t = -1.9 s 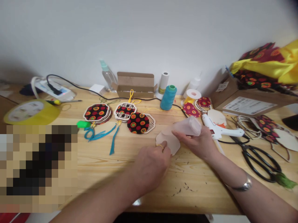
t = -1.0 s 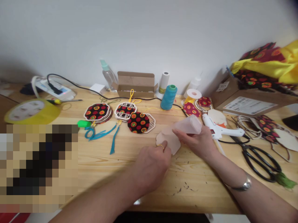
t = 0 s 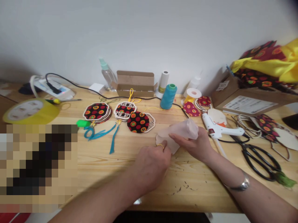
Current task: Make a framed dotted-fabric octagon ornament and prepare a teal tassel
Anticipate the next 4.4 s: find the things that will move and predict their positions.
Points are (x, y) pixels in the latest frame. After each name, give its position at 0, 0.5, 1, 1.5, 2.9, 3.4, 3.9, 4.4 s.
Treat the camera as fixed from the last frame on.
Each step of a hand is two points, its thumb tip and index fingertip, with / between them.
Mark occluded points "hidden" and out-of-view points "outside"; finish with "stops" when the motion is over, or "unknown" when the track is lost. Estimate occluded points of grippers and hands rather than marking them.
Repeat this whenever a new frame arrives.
translucent white glue bottle: (184, 129) (190, 124) (195, 122) (198, 122) (191, 138) (197, 132) (206, 124) (187, 137)
left hand: (165, 157)/(167, 154) (166, 157)/(167, 154) (169, 153)/(168, 152) (167, 148)/(163, 155) (167, 146)/(164, 155) (167, 146)/(163, 156) (165, 137)/(163, 143) (158, 131)/(154, 141)
right hand: (172, 135)/(174, 136) (177, 128)/(183, 134) (183, 126)/(191, 134) (187, 128)/(193, 134) (183, 146)/(191, 151) (189, 140)/(197, 144) (190, 130)/(195, 133) (175, 146)/(178, 146)

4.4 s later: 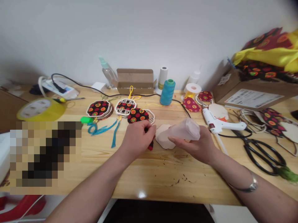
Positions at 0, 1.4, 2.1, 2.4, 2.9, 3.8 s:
translucent white glue bottle: (184, 131) (186, 132) (189, 123) (190, 123) (192, 123) (203, 96)
black dotted fabric octagon: (151, 145) (152, 148) (151, 148) (151, 148) (152, 149) (159, 135)
left hand: (156, 126)/(152, 135) (157, 129)/(155, 137) (157, 129)/(155, 137) (157, 129)/(155, 137) (158, 129)/(154, 137) (163, 127)/(158, 124)
right hand: (172, 139)/(175, 140) (175, 142)/(182, 145) (178, 129)/(181, 130) (179, 131)/(182, 133) (181, 129)/(185, 131) (193, 106)/(203, 97)

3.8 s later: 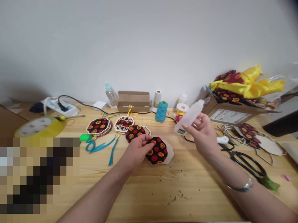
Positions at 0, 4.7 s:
translucent white glue bottle: (190, 116) (175, 115)
black dotted fabric octagon: (156, 151) (166, 142)
left hand: (159, 142)/(155, 140) (143, 148)/(141, 146)
right hand: (183, 124)/(190, 117) (171, 136)/(173, 140)

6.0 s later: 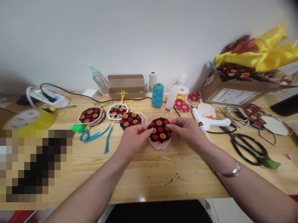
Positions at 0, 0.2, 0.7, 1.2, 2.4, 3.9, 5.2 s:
black dotted fabric octagon: (160, 131) (160, 132) (160, 129) (172, 123) (171, 131) (161, 133) (161, 134)
left hand: (157, 129)/(152, 135) (155, 130)/(152, 138) (153, 128)/(151, 136) (148, 124)/(145, 140) (148, 122)/(145, 129) (152, 132)/(150, 136) (151, 133)/(149, 138)
right hand: (166, 125)/(165, 127) (167, 125)/(167, 127) (167, 125)/(169, 128) (181, 116)/(182, 119) (179, 123)/(177, 123) (168, 129)/(169, 131) (171, 131)/(170, 133)

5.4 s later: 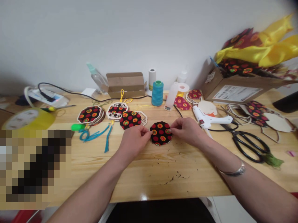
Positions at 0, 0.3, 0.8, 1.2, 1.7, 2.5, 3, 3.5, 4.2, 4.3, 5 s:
left hand: (151, 131)/(149, 137) (151, 131)/(149, 136) (151, 129)/(148, 129) (157, 137)/(156, 132) (158, 137)/(157, 135) (147, 128)/(148, 123) (149, 128)/(147, 123) (149, 128)/(147, 123) (162, 141)/(163, 134) (164, 144)/(162, 132) (165, 147)/(157, 118)
right hand: (171, 130)/(171, 132) (170, 131)/(171, 131) (174, 121)/(173, 114) (173, 127)/(166, 125) (166, 133)/(158, 131) (175, 121)/(169, 119) (178, 125)/(170, 120) (180, 129)/(170, 123) (174, 133)/(165, 137) (174, 131)/(167, 134) (177, 128)/(166, 122)

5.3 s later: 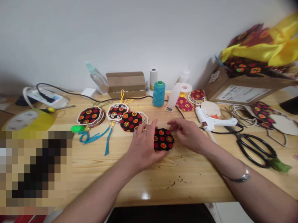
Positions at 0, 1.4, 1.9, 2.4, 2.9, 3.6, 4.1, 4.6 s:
left hand: (166, 150)/(158, 120) (157, 141)/(158, 134) (158, 140)/(158, 130) (159, 143)/(161, 137) (159, 145)/(160, 136) (150, 132)/(154, 128) (159, 143)/(163, 144) (159, 144)/(163, 145)
right hand: (178, 131)/(168, 125) (178, 138)/(168, 144) (178, 138)/(169, 143) (174, 134)/(165, 136) (168, 141)/(165, 142) (174, 129)/(168, 127) (169, 138)/(163, 129) (173, 138)/(165, 129)

